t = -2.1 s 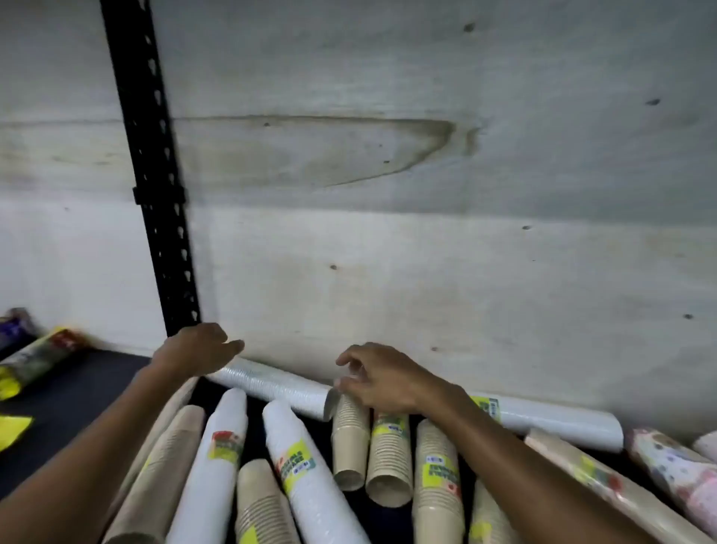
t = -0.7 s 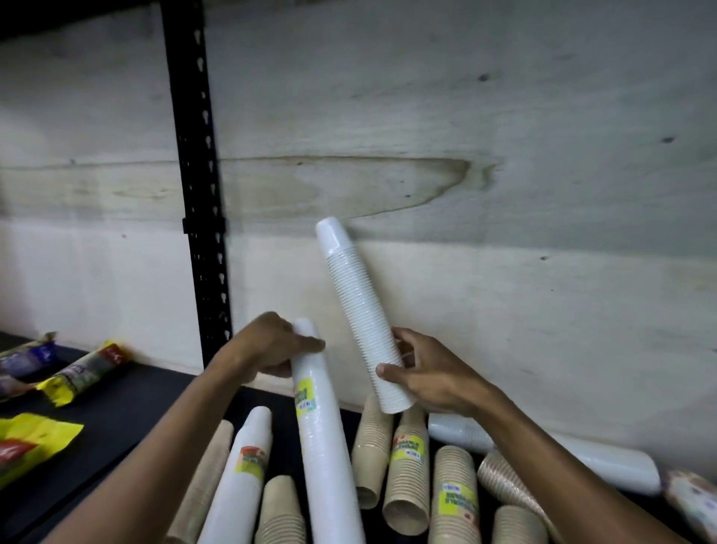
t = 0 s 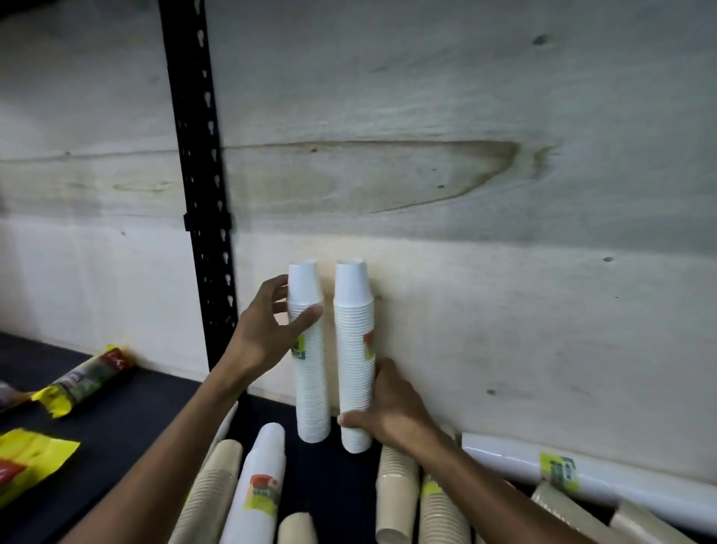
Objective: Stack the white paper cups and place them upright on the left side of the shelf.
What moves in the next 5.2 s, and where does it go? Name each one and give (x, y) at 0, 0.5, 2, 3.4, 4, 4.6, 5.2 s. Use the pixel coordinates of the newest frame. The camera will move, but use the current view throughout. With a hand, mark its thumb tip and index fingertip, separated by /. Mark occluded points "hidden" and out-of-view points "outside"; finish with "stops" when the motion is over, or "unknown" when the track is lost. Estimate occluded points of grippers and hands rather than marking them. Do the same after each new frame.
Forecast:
white paper cup stack: (308, 351) (310, 351) (321, 346) (328, 354) stops
white paper cup stack: (588, 480) (588, 480) (588, 480) (588, 480) (588, 480) (567, 471) (546, 398)
left hand: (320, 309)/(293, 275) (323, 392)/(310, 341) (325, 399)/(317, 348) (319, 373)/(292, 352) (480, 454)/(455, 440) (483, 455)/(476, 418) (483, 361)/(435, 321)
right hand: (336, 418)/(369, 372) (324, 412)/(372, 379) (344, 413)/(376, 383) (399, 413)/(425, 392) (606, 490)/(608, 452) (658, 518)/(633, 474) (616, 470)/(602, 411)

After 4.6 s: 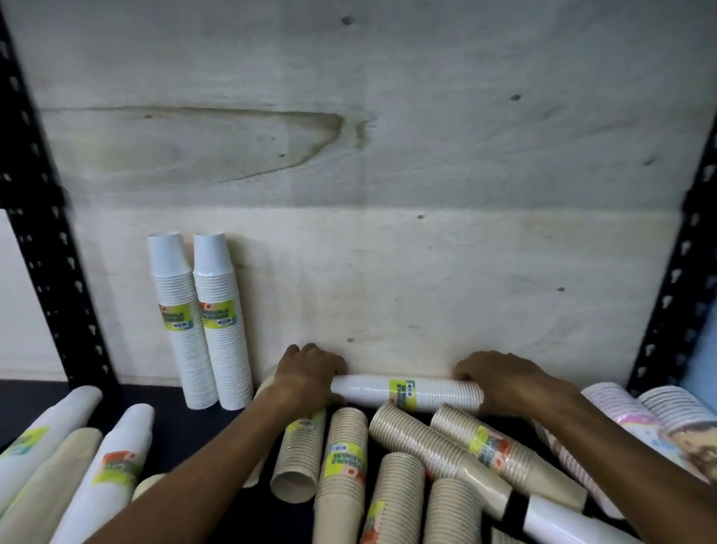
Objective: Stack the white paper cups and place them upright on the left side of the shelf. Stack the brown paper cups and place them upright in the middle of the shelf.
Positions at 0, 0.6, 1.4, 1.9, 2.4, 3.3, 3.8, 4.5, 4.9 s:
white paper cup stack: (406, 393) (369, 340) (49, 336) (40, 348) (31, 348) stops
white paper cup stack: (109, 477) (109, 477) (109, 477) (109, 477) (109, 477) outside outside (202, 348) (209, 344)
brown paper cup stack: (149, 486) (149, 486) (149, 486) (149, 486) (149, 486) (229, 542) (293, 449) (362, 351) (360, 362)
brown paper cup stack: (260, 449) (260, 449) (243, 454) (256, 447) (256, 447) (245, 438) stops
left hand: (346, 395)/(344, 366) (318, 309)/(288, 283) (151, 305)/(143, 274) (159, 331)/(151, 294) (133, 361)/(109, 340) (138, 485)/(93, 448) (108, 483)/(82, 467) (226, 344)/(195, 301) (232, 344)/(184, 297)
right hand: (463, 411)/(454, 385) (431, 382)/(427, 340) (211, 447)/(226, 403) (227, 441)/(244, 414) (224, 440)/(252, 404) (176, 524)/(218, 506) (263, 430)/(278, 430) (355, 354)/(367, 330) (353, 373)/(368, 341)

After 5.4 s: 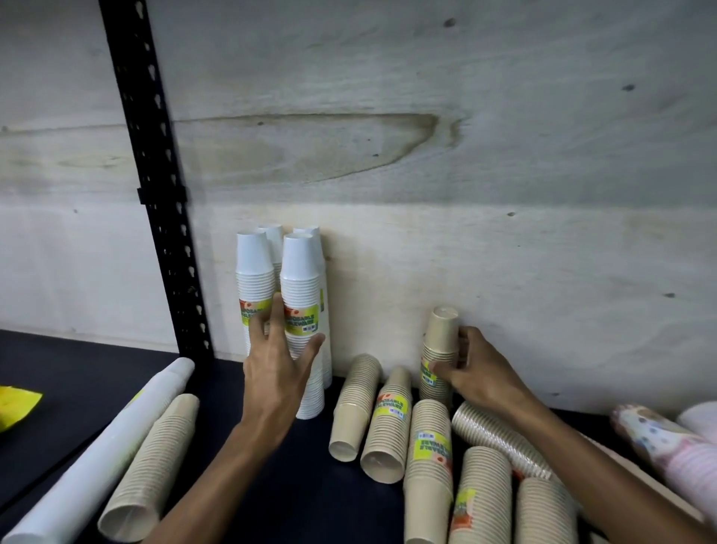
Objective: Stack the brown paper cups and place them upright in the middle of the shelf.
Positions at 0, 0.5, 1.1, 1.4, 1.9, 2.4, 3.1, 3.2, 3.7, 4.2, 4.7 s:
brown paper cup stack: (354, 407) (354, 407) (357, 407) (351, 397) (374, 370) (379, 356) (386, 352) (388, 351) (398, 337) stops
brown paper cup stack: (429, 471) (429, 471) (426, 486) (432, 471) (502, 384) (525, 366) (506, 360) (509, 360) (516, 381) stops
brown paper cup stack: (388, 426) (388, 426) (388, 426) (388, 426) (388, 426) (388, 426) (388, 426) (388, 426) (388, 426) (405, 433) (382, 414)
brown paper cup stack: (644, 480) (644, 480) (644, 480) (644, 480) (644, 480) (644, 480) (644, 480) (644, 480) (644, 480) (614, 473) (573, 389)
left hand: (323, 336)/(280, 292) (319, 344)/(278, 309) (365, 432)/(340, 417) (345, 399)/(327, 381) (390, 313)/(370, 308) (389, 319)/(373, 294) (391, 330)/(377, 297) (393, 328)/(377, 296) (403, 346)/(373, 317) (421, 422)/(386, 403) (388, 425)/(383, 398)
right hand: (430, 368)/(451, 335) (438, 367)/(450, 338) (392, 467)/(436, 423) (401, 472)/(440, 390) (505, 378)/(506, 352) (542, 372)/(517, 344) (492, 345)/(484, 306) (499, 344)/(489, 303) (522, 354)/(537, 317) (638, 506)/(618, 468) (592, 395)/(576, 361)

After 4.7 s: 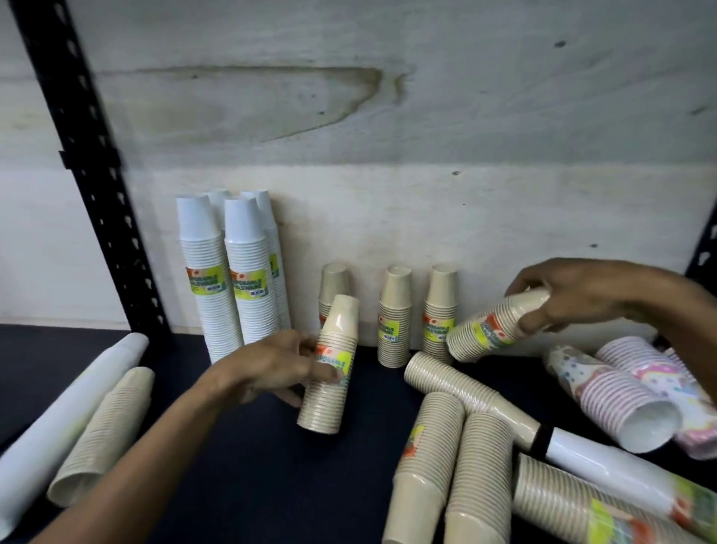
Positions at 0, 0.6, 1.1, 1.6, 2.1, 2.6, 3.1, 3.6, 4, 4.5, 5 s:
brown paper cup stack: (330, 365) (324, 342) (326, 339) (327, 339) (329, 327) stops
brown paper cup stack: (497, 325) (388, 343) (375, 339) (373, 337) (379, 336) stops
brown paper cup stack: (425, 468) (425, 468) (425, 468) (425, 468) (425, 468) (407, 439) (451, 351) (476, 339) (473, 341) stops
brown paper cup stack: (473, 398) (473, 398) (473, 398) (473, 398) (473, 398) (473, 389) (540, 349) (524, 321) (522, 320) (508, 319) (511, 317)
left hand: (342, 377)/(337, 354) (335, 371)/(315, 326) (336, 368)/(318, 325) (338, 367)/(299, 302) (440, 461)/(394, 434) (413, 455)/(393, 408) (461, 342)/(452, 301) (486, 330)/(497, 289) (492, 312)/(503, 295) (481, 314)/(509, 288) (478, 311)/(497, 284)
right hand: (521, 335)/(510, 308) (391, 339)/(386, 288) (371, 330)/(363, 281) (370, 319)/(368, 269) (489, 398)/(497, 379) (493, 400)/(483, 371) (524, 314)/(539, 304) (500, 288)/(534, 286) (507, 289)/(528, 295) (493, 284)/(517, 282) (497, 295)/(514, 296)

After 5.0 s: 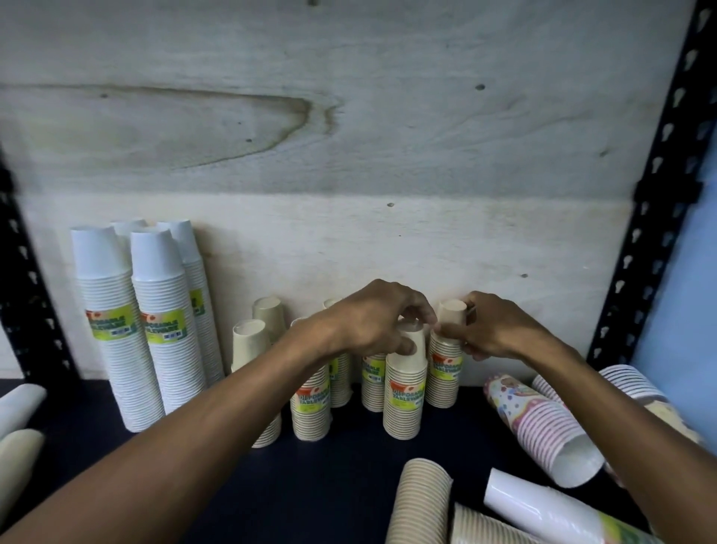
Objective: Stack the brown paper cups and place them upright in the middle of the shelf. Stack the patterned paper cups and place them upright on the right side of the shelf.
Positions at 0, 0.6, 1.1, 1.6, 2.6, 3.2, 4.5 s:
white paper cup stack: (560, 513) (560, 513) (560, 513) (560, 513) (560, 513) (560, 513) (631, 484)
brown paper cup stack: (446, 353) (462, 329) stops
pink patterned cup stack: (542, 428) (542, 428) (555, 436) (548, 416) (497, 377) (503, 376) (503, 376)
pink patterned cup stack: (546, 388) (546, 388) (666, 422) (656, 386) (567, 369) (557, 365) (557, 365)
brown patterned cup stack: (650, 402) (650, 402) (650, 402) (650, 402) (650, 402) (702, 425) (644, 387)
left hand: (414, 348)/(432, 318) (503, 389)/(524, 358) (513, 429)/(560, 392) (506, 417)/(543, 372) (506, 375)/(519, 317) (607, 502)/(569, 456) (510, 380)/(522, 350)
right hand: (435, 328)/(453, 327) (555, 370)/(605, 387) (614, 452)/(657, 448) (632, 367)/(648, 368) (557, 365)/(553, 319) (663, 444)/(683, 402) outside

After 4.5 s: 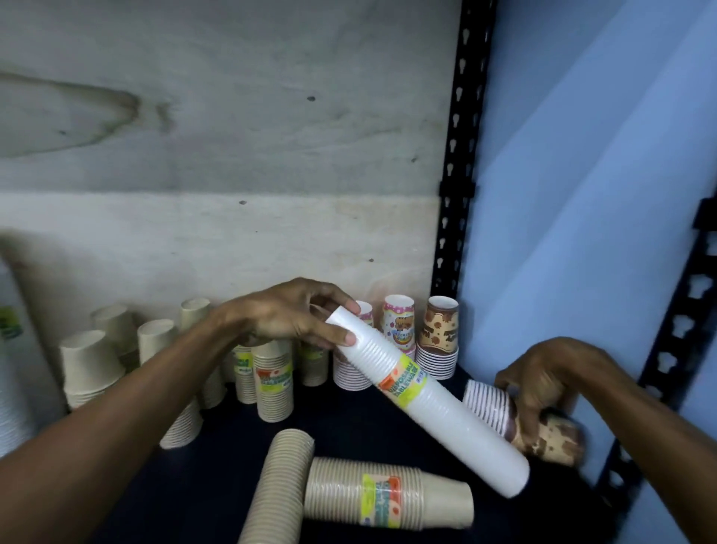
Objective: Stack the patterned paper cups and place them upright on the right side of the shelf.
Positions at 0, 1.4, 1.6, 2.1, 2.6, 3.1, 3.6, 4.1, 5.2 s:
white paper cup stack: (423, 398) (413, 333) (420, 328) (439, 323) (438, 316) stops
brown paper cup stack: (278, 489) (278, 489) (278, 489) (278, 489) (278, 489) (261, 524) (285, 407) (306, 395) (323, 384)
brown paper cup stack: (387, 496) (387, 496) (387, 496) (387, 496) (387, 496) (385, 453) (376, 379) stops
brown patterned cup stack: (523, 423) (464, 369) (469, 363) (475, 362) (462, 390) stops
left hand: (348, 344)/(359, 318) (419, 398)/(409, 342) (428, 390)/(411, 336) (435, 385)/(407, 333) (337, 412)/(317, 414) outside/(285, 438) (299, 382)/(292, 335) (332, 369)/(310, 335) (346, 369)/(330, 313)
right hand: (545, 456)/(513, 425) (465, 368)/(457, 322) (473, 367)/(460, 321) (480, 366)/(485, 309) (432, 490)/(423, 424) (428, 472)/(401, 429) (376, 368)/(375, 326) (373, 352)/(366, 318) (374, 350)/(361, 308)

